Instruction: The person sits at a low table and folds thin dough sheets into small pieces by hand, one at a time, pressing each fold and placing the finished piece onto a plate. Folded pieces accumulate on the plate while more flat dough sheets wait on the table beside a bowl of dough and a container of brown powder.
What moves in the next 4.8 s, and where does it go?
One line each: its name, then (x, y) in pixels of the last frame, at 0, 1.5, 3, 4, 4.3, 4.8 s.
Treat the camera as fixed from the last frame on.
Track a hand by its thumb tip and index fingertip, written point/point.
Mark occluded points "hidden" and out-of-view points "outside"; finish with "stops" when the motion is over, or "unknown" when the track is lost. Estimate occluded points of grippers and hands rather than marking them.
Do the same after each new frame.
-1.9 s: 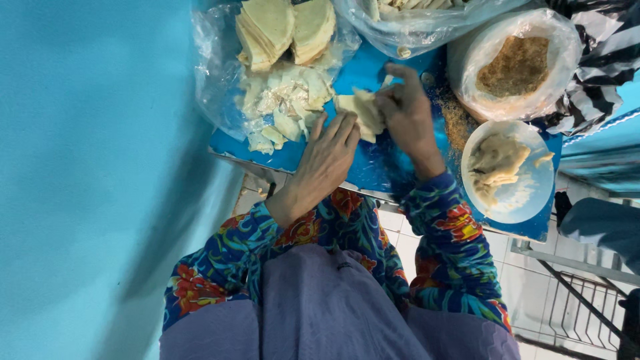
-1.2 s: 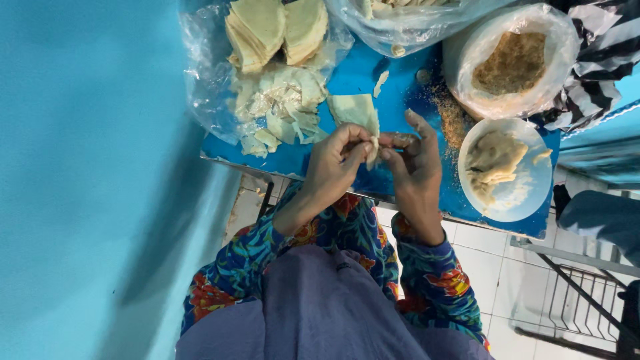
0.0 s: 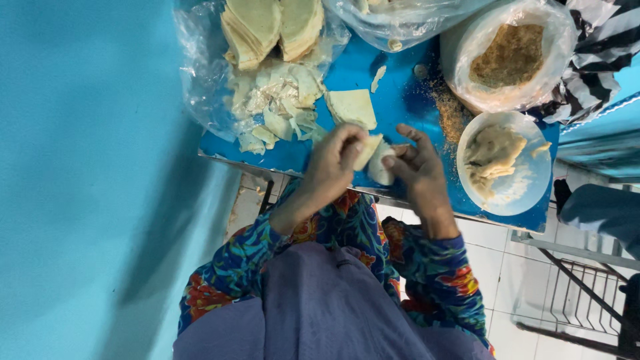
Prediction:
thin triangular dough sheet: (381, 164) (378, 174) stops
thin triangular dough sheet: (366, 151) (322, 132) stops
left hand: (360, 143)/(364, 136) (351, 198)/(367, 190) (271, 119)/(269, 116) (364, 179)/(364, 177) (358, 183)/(362, 179) (363, 179)/(365, 174)
right hand: (388, 159)/(399, 130) (466, 214)/(473, 196) (419, 158)/(417, 130) (384, 181)/(397, 136) (385, 183)/(398, 141) (481, 42)/(508, 1)

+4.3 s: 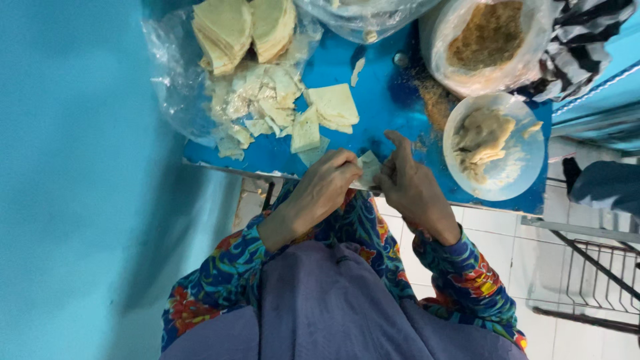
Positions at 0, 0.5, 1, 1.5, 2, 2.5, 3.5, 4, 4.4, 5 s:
left hand: (353, 179)/(357, 174) (358, 175)/(359, 170) (352, 176)/(344, 165) (352, 171)/(345, 169) (358, 172)/(351, 170) (360, 184)/(367, 174) (361, 173)/(370, 163) (363, 180)/(368, 173) (363, 169)/(360, 169) (357, 177)/(361, 168)
right hand: (381, 177)/(390, 133) (467, 25)/outside (440, 89)/(470, 61) (389, 183)/(380, 158) (393, 170)/(398, 152) (404, 176)/(404, 144) (379, 169)/(378, 132) (375, 186)/(380, 152) (374, 171)/(377, 131) (379, 173)/(381, 149)

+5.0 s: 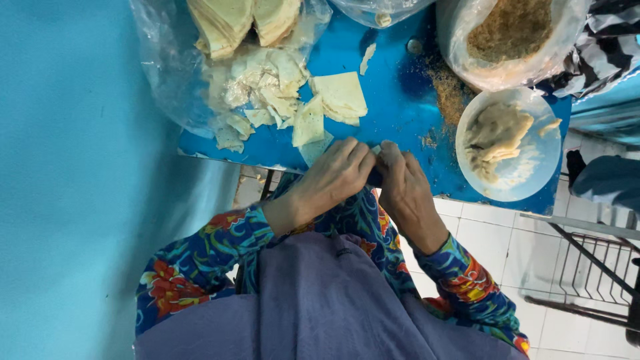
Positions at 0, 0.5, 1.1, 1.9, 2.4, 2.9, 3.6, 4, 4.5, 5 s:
thin triangular dough sheet: (308, 123) (308, 123) (314, 118) (369, 161) (384, 152) (381, 162) stops
left hand: (359, 168)/(364, 159) (361, 177)/(365, 164) (317, 133)/(312, 119) (362, 137)/(365, 141) (379, 158)/(384, 144) (362, 169)/(366, 150) (359, 189)/(364, 167) stops
right hand: (382, 165)/(386, 140) (390, 175)/(388, 147) (383, 148)/(387, 108) (379, 156)/(404, 104) (391, 164)/(427, 114) (401, 170)/(421, 130) (480, 198)/(486, 180) (403, 175)/(377, 146) (467, 130)/(446, 118) (493, 1)/outside

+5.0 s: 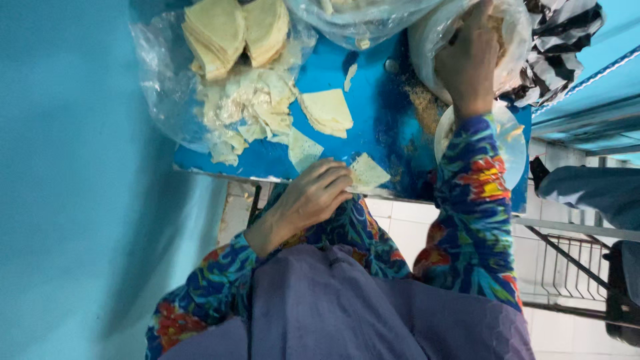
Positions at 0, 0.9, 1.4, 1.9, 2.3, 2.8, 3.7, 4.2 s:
left hand: (351, 197)/(351, 182) (348, 178)/(340, 175) (355, 178)/(349, 173) (359, 192)/(363, 178) (350, 190)/(359, 178) (356, 172)/(359, 167) (355, 168)/(356, 159) (350, 189)/(348, 171)
right hand: (457, 27)/outside (363, 176)/(366, 162) (390, 173)/(396, 160) (392, 176)/(394, 152) (380, 182)/(379, 157) (371, 171)/(372, 138) (374, 172)/(374, 146) (380, 181)/(376, 158)

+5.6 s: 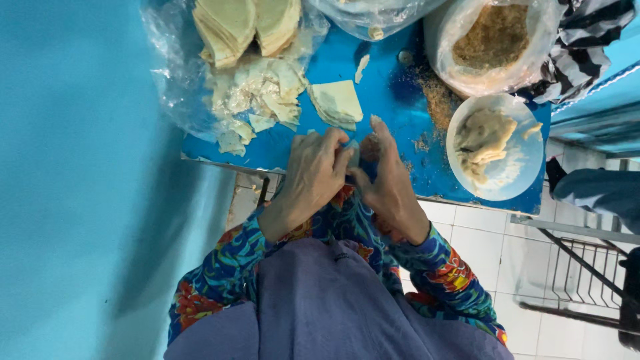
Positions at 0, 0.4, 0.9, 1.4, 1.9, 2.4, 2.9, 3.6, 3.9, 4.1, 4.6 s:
thin perforated dough sheet: (350, 154) (369, 159) (380, 146) (374, 173) stops
left hand: (353, 150)/(345, 141) (367, 152)/(360, 141) (362, 150)/(362, 142) (355, 177)/(360, 148) (343, 182)/(345, 162) (353, 193)/(358, 181) (356, 192)/(360, 179) (329, 163)/(338, 155) (301, 94)/(299, 83) (291, 66)/(292, 68) (272, 10)/(273, 10)
right hand: (355, 168)/(379, 122) (363, 170)/(394, 121) (388, 144)/(406, 102) (468, 199)/(481, 167) (480, 207)/(475, 183) (482, 205)/(488, 188) (401, 177)/(371, 156) (395, 147)/(384, 130) (392, 145)/(382, 127) (385, 131)/(376, 113) (366, 96)/(359, 76)

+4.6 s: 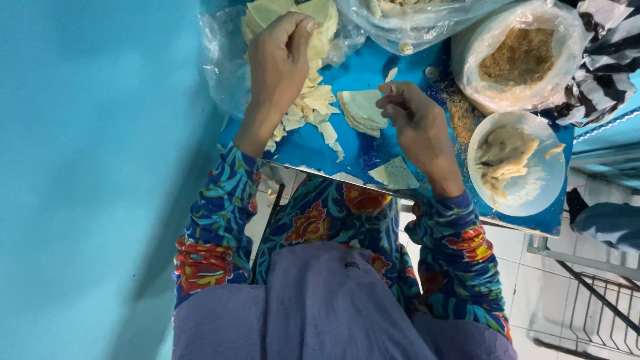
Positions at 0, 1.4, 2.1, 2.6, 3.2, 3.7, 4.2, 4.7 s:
torn dough sheet scrap: hidden (366, 84) (397, 151) (386, 180) (388, 177) (384, 181) (300, 116) (287, 125)
left hand: (309, 23)/(310, 24) (337, 99)/(340, 79) (396, 153)/(392, 148) (380, 184)/(374, 174) (386, 183)/(388, 179) (381, 186)/(385, 181) (286, 121)/(282, 112) (282, 126)/(274, 112)
right hand: (389, 108)/(384, 88) (379, 74)/(386, 21) (413, 145)/(432, 103) (395, 189)/(418, 146) (396, 189)/(425, 140) (397, 184)/(415, 149) (376, 153)/(386, 118) (343, 129)/(347, 87)

